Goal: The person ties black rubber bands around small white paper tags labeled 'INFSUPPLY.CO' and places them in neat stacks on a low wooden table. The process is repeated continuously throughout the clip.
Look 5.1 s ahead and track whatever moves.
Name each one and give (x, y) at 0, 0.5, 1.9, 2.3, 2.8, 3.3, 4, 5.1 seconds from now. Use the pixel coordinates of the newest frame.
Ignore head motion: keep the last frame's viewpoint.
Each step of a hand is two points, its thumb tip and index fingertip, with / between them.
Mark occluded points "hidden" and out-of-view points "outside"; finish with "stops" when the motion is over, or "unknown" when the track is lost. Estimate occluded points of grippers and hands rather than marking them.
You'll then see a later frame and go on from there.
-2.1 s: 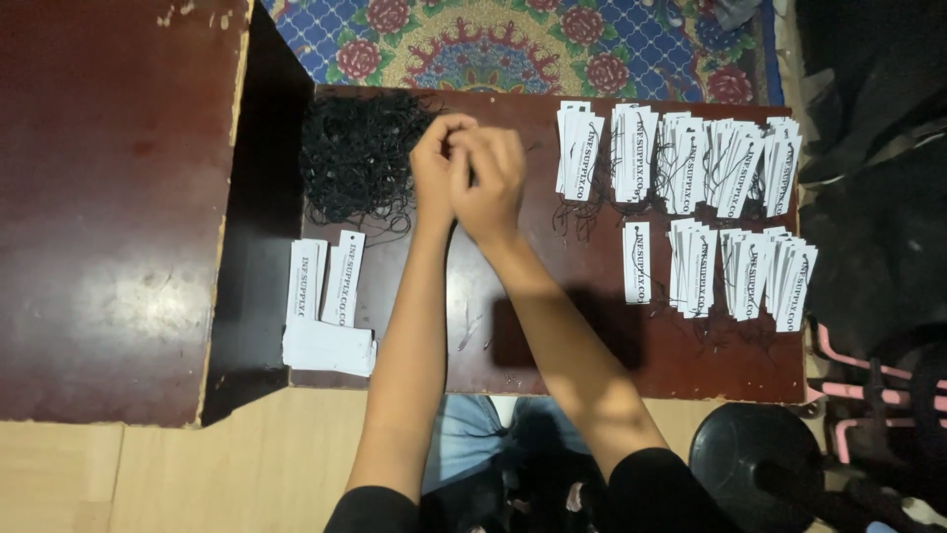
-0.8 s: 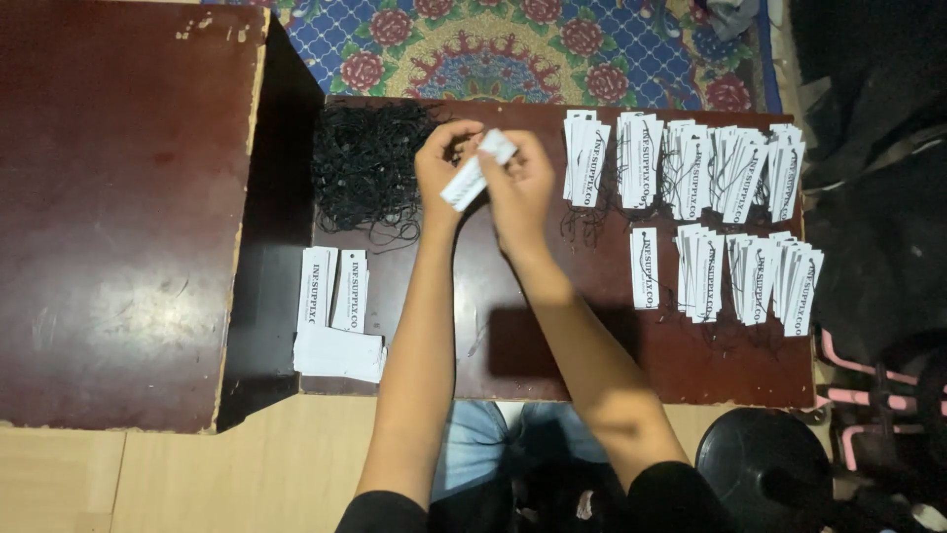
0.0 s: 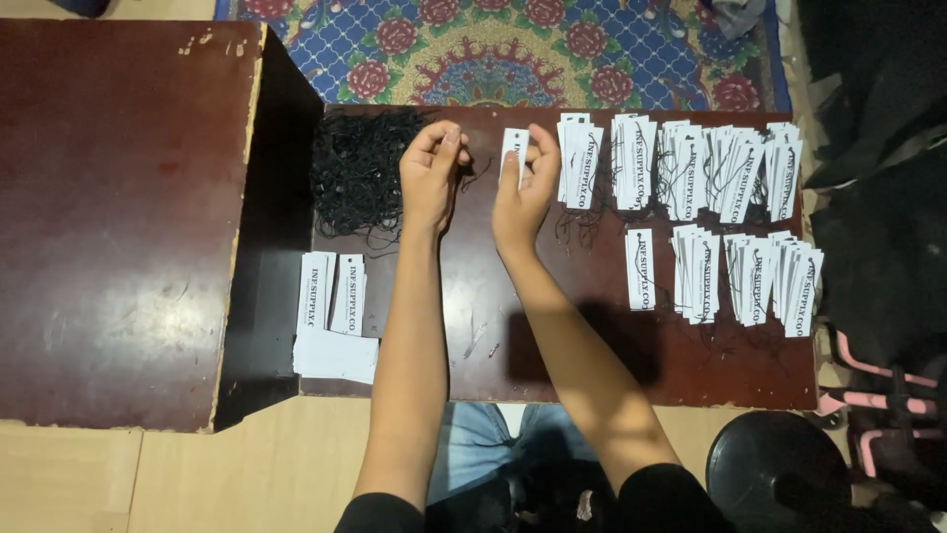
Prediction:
white paper tag: (513, 160) (498, 159) hidden (499, 164) (442, 155) (453, 146) (487, 137) (641, 262)
black rubber band: (473, 167) (474, 150) (502, 145) (492, 148) (448, 160) (456, 149) (490, 140) hidden
left hand: (455, 131)/(458, 127) (479, 146)/(483, 138) (497, 149)/(504, 138) (487, 141)/(493, 139) (427, 131)/(432, 125) (435, 127)/(427, 124) (436, 130)/(452, 125) (390, 125)/(424, 137)
right hand: (518, 154)/(536, 127) (497, 154)/(503, 129) (508, 149)/(505, 141) (495, 154)/(494, 158) (444, 215)/(443, 221) (469, 172)/(476, 164) (493, 168)/(497, 156) (571, 256)/(585, 255)

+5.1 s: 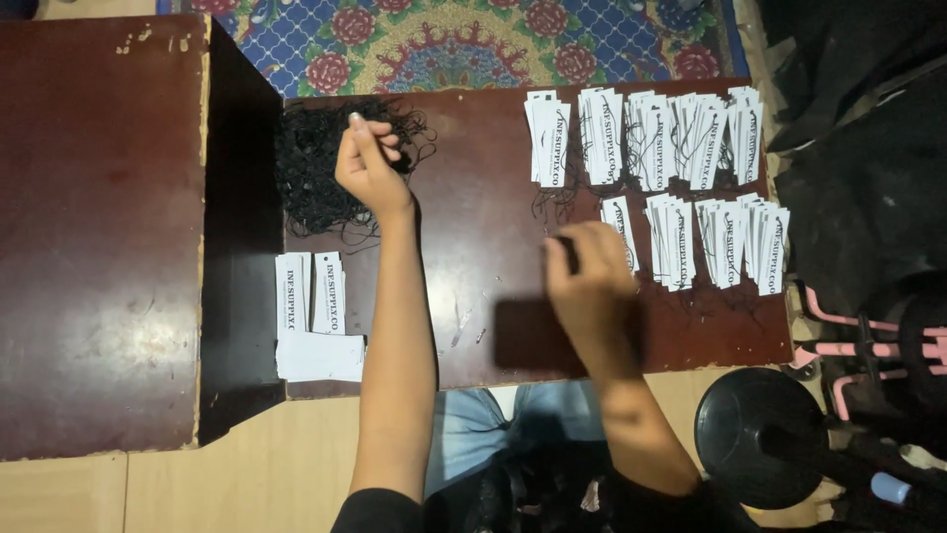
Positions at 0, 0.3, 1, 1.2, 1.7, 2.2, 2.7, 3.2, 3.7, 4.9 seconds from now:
white paper tag: (329, 292) (329, 292) (329, 292) (329, 292) (329, 292) (329, 292) (329, 292) (329, 292) (329, 292) (380, 205)
black rubber band: hidden hidden (417, 148) (424, 140) (437, 142) (434, 157) (484, 143) (448, 123) (431, 127) (465, 146)
left hand: (352, 119)/(389, 129) (330, 133)/(381, 131) (341, 125)/(385, 133) (347, 122)/(386, 134) (408, 122)/(427, 152) (362, 120)/(392, 149) (381, 128)/(401, 134) (436, 131)/(446, 120) (428, 128)/(434, 126) (428, 141)/(431, 129)
right hand: (548, 238)/(561, 235) (435, 192)/(430, 171) (426, 159)/(429, 160) (436, 148)/(435, 151) (486, 123)/(476, 119) (502, 123)/(491, 117) (513, 112)/(508, 104) (459, 129)/(462, 105) (440, 141)/(434, 120) (382, 177)/(354, 150)

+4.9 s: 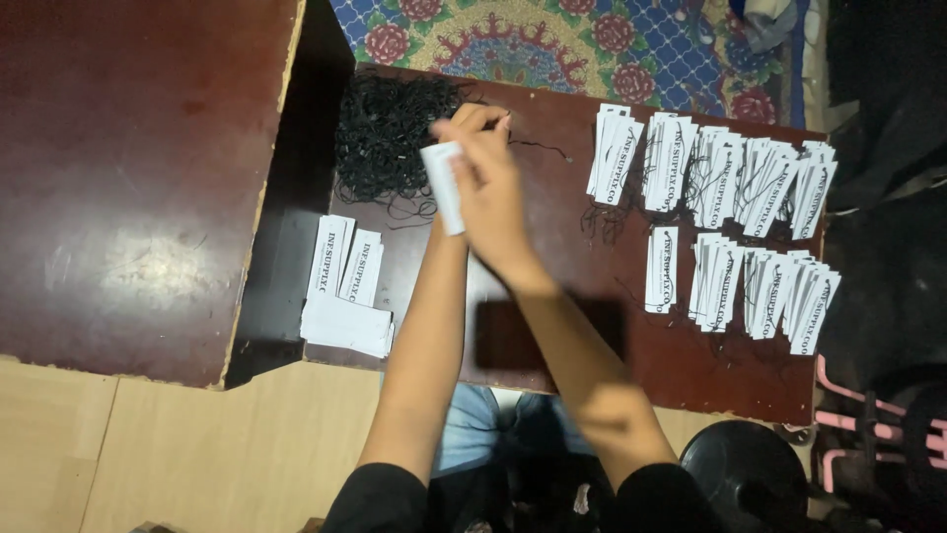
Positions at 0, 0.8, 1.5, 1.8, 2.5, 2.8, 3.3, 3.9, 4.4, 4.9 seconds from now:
white paper tag: (445, 187) (541, 162) (543, 159) (542, 159) (539, 173) (532, 169) (524, 136) (501, 121) (513, 132) (559, 122)
black rubber band: (537, 145) (530, 133) (531, 136) (532, 134) (536, 147) (539, 144) (528, 140) (502, 125) (510, 135) (558, 123)
left hand: (502, 132)/(507, 121) (534, 139)/(542, 131) (533, 139)/(540, 133) (533, 137)/(539, 131) (532, 140)/(540, 145) (525, 130)/(533, 135) (495, 112)/(501, 112) (463, 104)/(475, 102) (492, 111)/(500, 109) (469, 120)/(487, 97)
right hand: (456, 159)/(436, 127) (551, 145)/(553, 129) (546, 144)/(543, 127) (544, 141)/(541, 127) (545, 146)/(542, 149) (550, 148)/(547, 153) (580, 147)/(576, 148) (519, 153)/(532, 143) (502, 162)/(515, 148) (544, 157)/(557, 144)

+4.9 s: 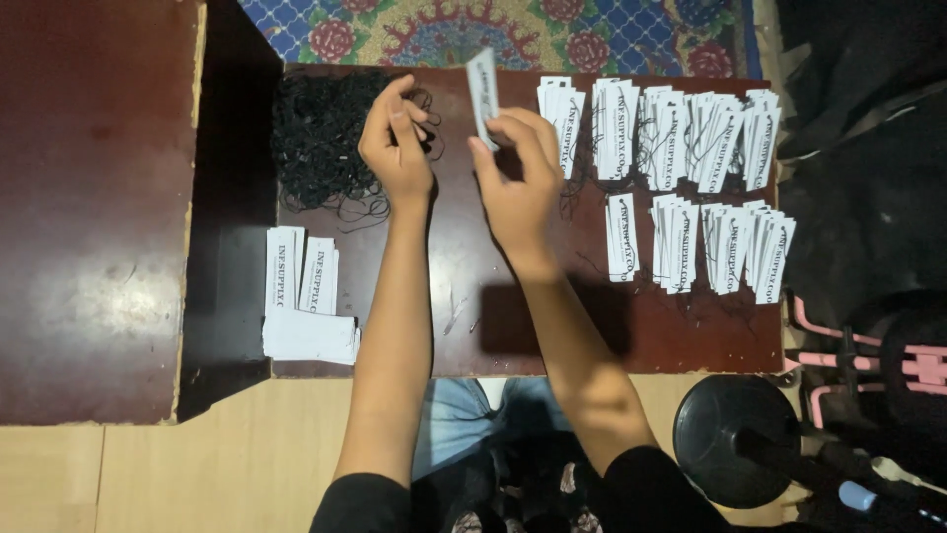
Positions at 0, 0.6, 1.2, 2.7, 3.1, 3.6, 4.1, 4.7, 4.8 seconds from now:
white paper tag: (482, 99) (629, 232) stops
black rubber band: (485, 101) (632, 233) hidden hidden hidden hidden hidden hidden hidden
black rubber band: hidden hidden hidden (470, 141) (459, 141) (430, 139) (451, 121) (443, 174) (444, 175)
left hand: (396, 108)/(414, 82) (406, 90)/(427, 95) (402, 83)/(421, 92) (452, 105)/(464, 118) (416, 93)/(431, 95) (405, 91)/(402, 75) (450, 100)/(450, 93) stops
right hand: (478, 137)/(487, 123) (620, 255)/(630, 249) (597, 235)/(618, 229) (488, 138)/(485, 141) (507, 148)/(504, 148) (455, 161)/(455, 161) (445, 159)/(440, 154) (330, 245)/(333, 230) (306, 273)/(319, 242)

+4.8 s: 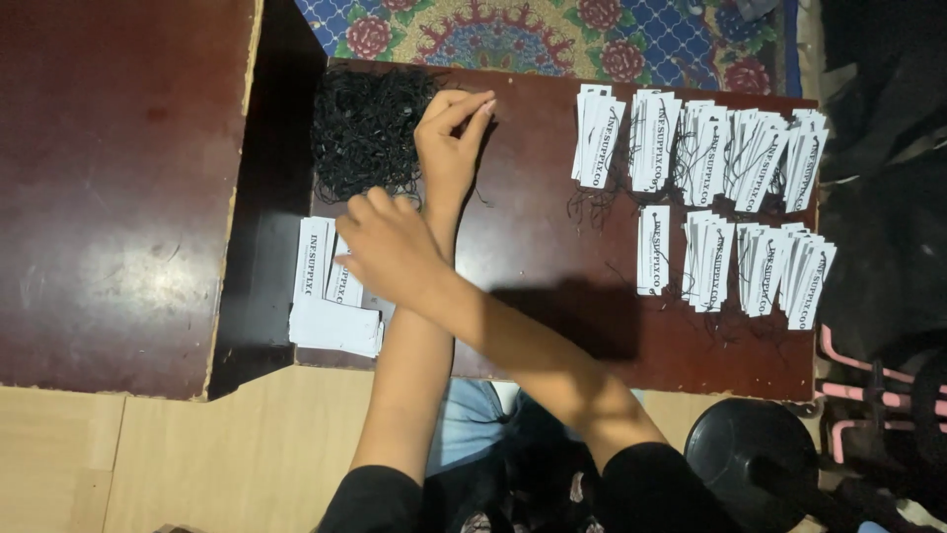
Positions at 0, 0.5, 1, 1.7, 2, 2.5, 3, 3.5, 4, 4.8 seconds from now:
white paper tag: (343, 274) (347, 271) (510, 144) (523, 146) (524, 143) (526, 141) (525, 140) (526, 142) stops
black rubber band: (481, 175) (485, 172) (492, 97) (508, 106) (516, 108) (515, 112) (515, 117) (515, 118) (521, 117) (513, 128)
left hand: (489, 104)/(493, 94) (490, 103)/(496, 91) (484, 100)/(495, 86) (501, 112)/(512, 97) (503, 116)/(517, 100) (510, 123)/(526, 111) (514, 126)/(524, 120) (514, 123)/(517, 119) (519, 125)/(520, 124) (519, 126)/(533, 124)
right hand: (338, 263)/(352, 234) (377, 222)/(352, 224) (515, 130)/(524, 101) (521, 137)/(528, 115) (522, 137)/(525, 109) (525, 132)/(522, 119) (523, 132)/(522, 116) (525, 133)/(525, 118) (528, 132)/(526, 115) (532, 127)/(529, 124)

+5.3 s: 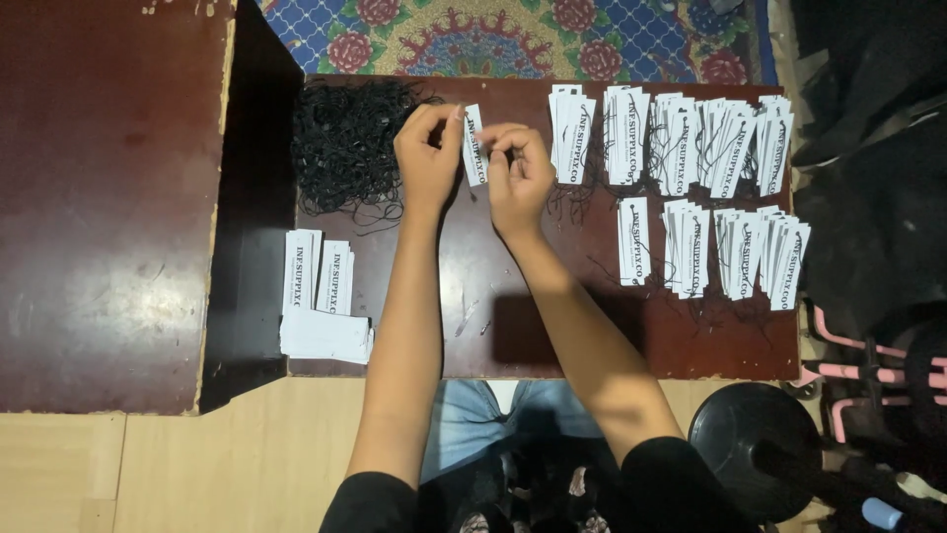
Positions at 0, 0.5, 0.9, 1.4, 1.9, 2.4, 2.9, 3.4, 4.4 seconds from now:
white paper tag: (473, 145) (462, 132) (436, 121) (452, 127) (474, 135) (473, 136) (556, 166) (634, 238) (630, 237)
black rubber band: (478, 138) (468, 139) (459, 151) (461, 154) (474, 140) (473, 141) (557, 191) (635, 238) hidden
left hand: (457, 108)/(467, 116) (435, 103)/(445, 105) (401, 98)/(407, 93) (426, 101)/(430, 95) (455, 103)/(459, 104) (457, 102)/(461, 102) (440, 98)/(450, 107) (437, 94)/(449, 102) (370, 98)/(408, 106)
right hand: (497, 147)/(497, 155) (495, 157)/(490, 158) (500, 147)/(497, 141) (485, 149)/(481, 140) (461, 149)/(477, 148) (461, 149)/(475, 144) (522, 192)/(543, 186) (633, 250)/(651, 245) (426, 167)/(430, 153)

